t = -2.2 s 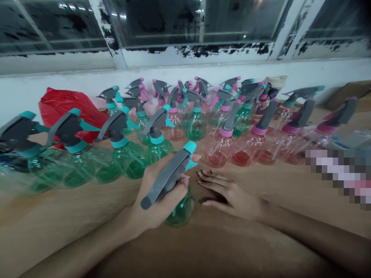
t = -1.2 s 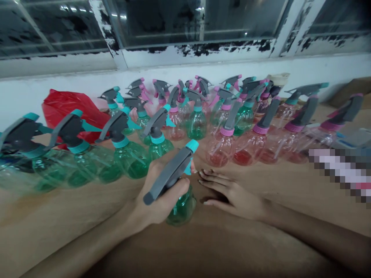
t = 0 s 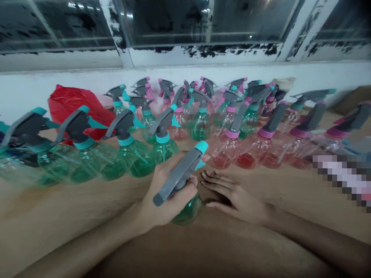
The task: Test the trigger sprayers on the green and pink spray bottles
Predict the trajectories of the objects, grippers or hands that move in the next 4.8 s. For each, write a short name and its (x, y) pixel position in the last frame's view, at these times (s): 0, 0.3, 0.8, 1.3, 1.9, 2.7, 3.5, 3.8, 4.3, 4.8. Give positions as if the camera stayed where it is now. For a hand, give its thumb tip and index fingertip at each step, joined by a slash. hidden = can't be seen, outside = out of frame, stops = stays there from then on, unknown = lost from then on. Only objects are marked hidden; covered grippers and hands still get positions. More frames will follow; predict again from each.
green spray bottle: (185, 193) (184, 194) (182, 193) (184, 192) (183, 191) (182, 191) (187, 190) (189, 189) (197, 157) (197, 146)
left hand: (194, 180)/(201, 174) (194, 181)/(207, 167) (189, 180)/(196, 179) (190, 179)/(196, 172) (192, 178)/(200, 170) (190, 176)/(202, 165) (201, 177)/(200, 159) (205, 187)/(198, 152) (159, 214)/(161, 200) (161, 212)/(166, 204)
right hand: (212, 207)/(202, 182) (212, 207)/(201, 183) (212, 207)/(202, 182) (212, 206)/(202, 181) (212, 206)/(201, 182) (211, 207)/(202, 181) (190, 232)/(192, 182) (177, 219)/(186, 188) (191, 171)/(199, 152) (192, 158)/(202, 131)

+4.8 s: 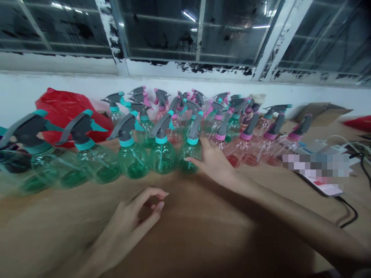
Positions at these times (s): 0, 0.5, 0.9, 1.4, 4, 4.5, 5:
pink spray bottle: (219, 143) (219, 143) (218, 141) (222, 150) (193, 182) stops
left hand: (163, 204)/(166, 199) (192, 174)/(195, 174) (199, 169)/(200, 164) (198, 167)/(198, 161) (197, 175)/(208, 161) unknown
right hand: (187, 159)/(195, 135) (229, 151)/(228, 142) (212, 149)/(218, 135) (214, 158)/(224, 147) (212, 196)/(203, 187) stops

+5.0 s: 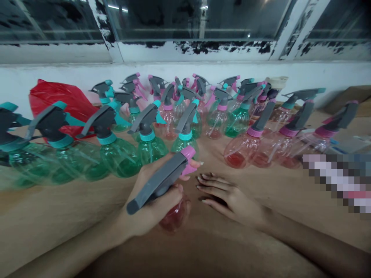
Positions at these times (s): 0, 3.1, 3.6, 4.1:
left hand: (178, 188)/(187, 180) (176, 186)/(167, 191) (174, 186)/(180, 185) (179, 182)/(188, 176)

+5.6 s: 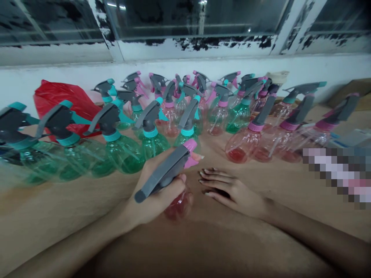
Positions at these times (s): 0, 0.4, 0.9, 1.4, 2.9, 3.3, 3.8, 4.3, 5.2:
pink spray bottle: (175, 186) (188, 185) (228, 165) (221, 145) (219, 136) stops
pink spray bottle: (250, 136) (250, 136) (250, 136) (250, 136) (252, 133) (258, 158) (224, 188) (181, 179) (180, 177)
left hand: (182, 174)/(184, 175) (210, 174)/(208, 153) (263, 173)/(243, 128) (194, 199)/(197, 184) (239, 186)/(244, 191) (243, 172)/(241, 163) (243, 176)/(249, 161) (190, 167)/(200, 160) (188, 168)/(195, 161)
right hand: (210, 196)/(199, 185) (210, 219)/(202, 176) (223, 195)/(226, 167) (217, 159)/(226, 138) (246, 141)/(256, 129) (253, 172)/(261, 157) (206, 232)/(213, 180) (217, 206)/(209, 179) (218, 202)/(208, 177)

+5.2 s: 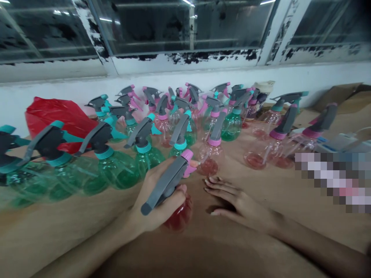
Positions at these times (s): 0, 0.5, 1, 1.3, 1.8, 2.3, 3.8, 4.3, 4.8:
left hand: (182, 185)/(189, 178) (182, 186)/(185, 182) (182, 188)/(188, 180) (182, 185)/(187, 184) (182, 185)/(188, 185) (182, 187)/(179, 186) (180, 184)/(185, 180) (182, 186)/(187, 175) (179, 186)/(181, 186)

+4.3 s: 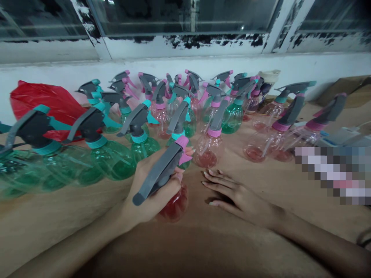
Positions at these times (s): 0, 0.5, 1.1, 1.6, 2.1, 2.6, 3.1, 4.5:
pink spray bottle: (169, 185) (169, 186) (169, 187) (170, 186) (169, 186) (169, 186) hidden (264, 167)
left hand: (178, 177)/(184, 166) (175, 177)/(177, 176) (177, 174)/(182, 174) (178, 177)/(190, 162) (177, 179)/(192, 162) (177, 177)/(186, 169) unknown
right hand: (214, 206)/(202, 185) (214, 206)/(202, 185) (214, 206)/(202, 185) (213, 205)/(202, 185) (214, 205)/(202, 185) (214, 206)/(202, 184) (214, 206)/(203, 185) (254, 185)/(254, 161)

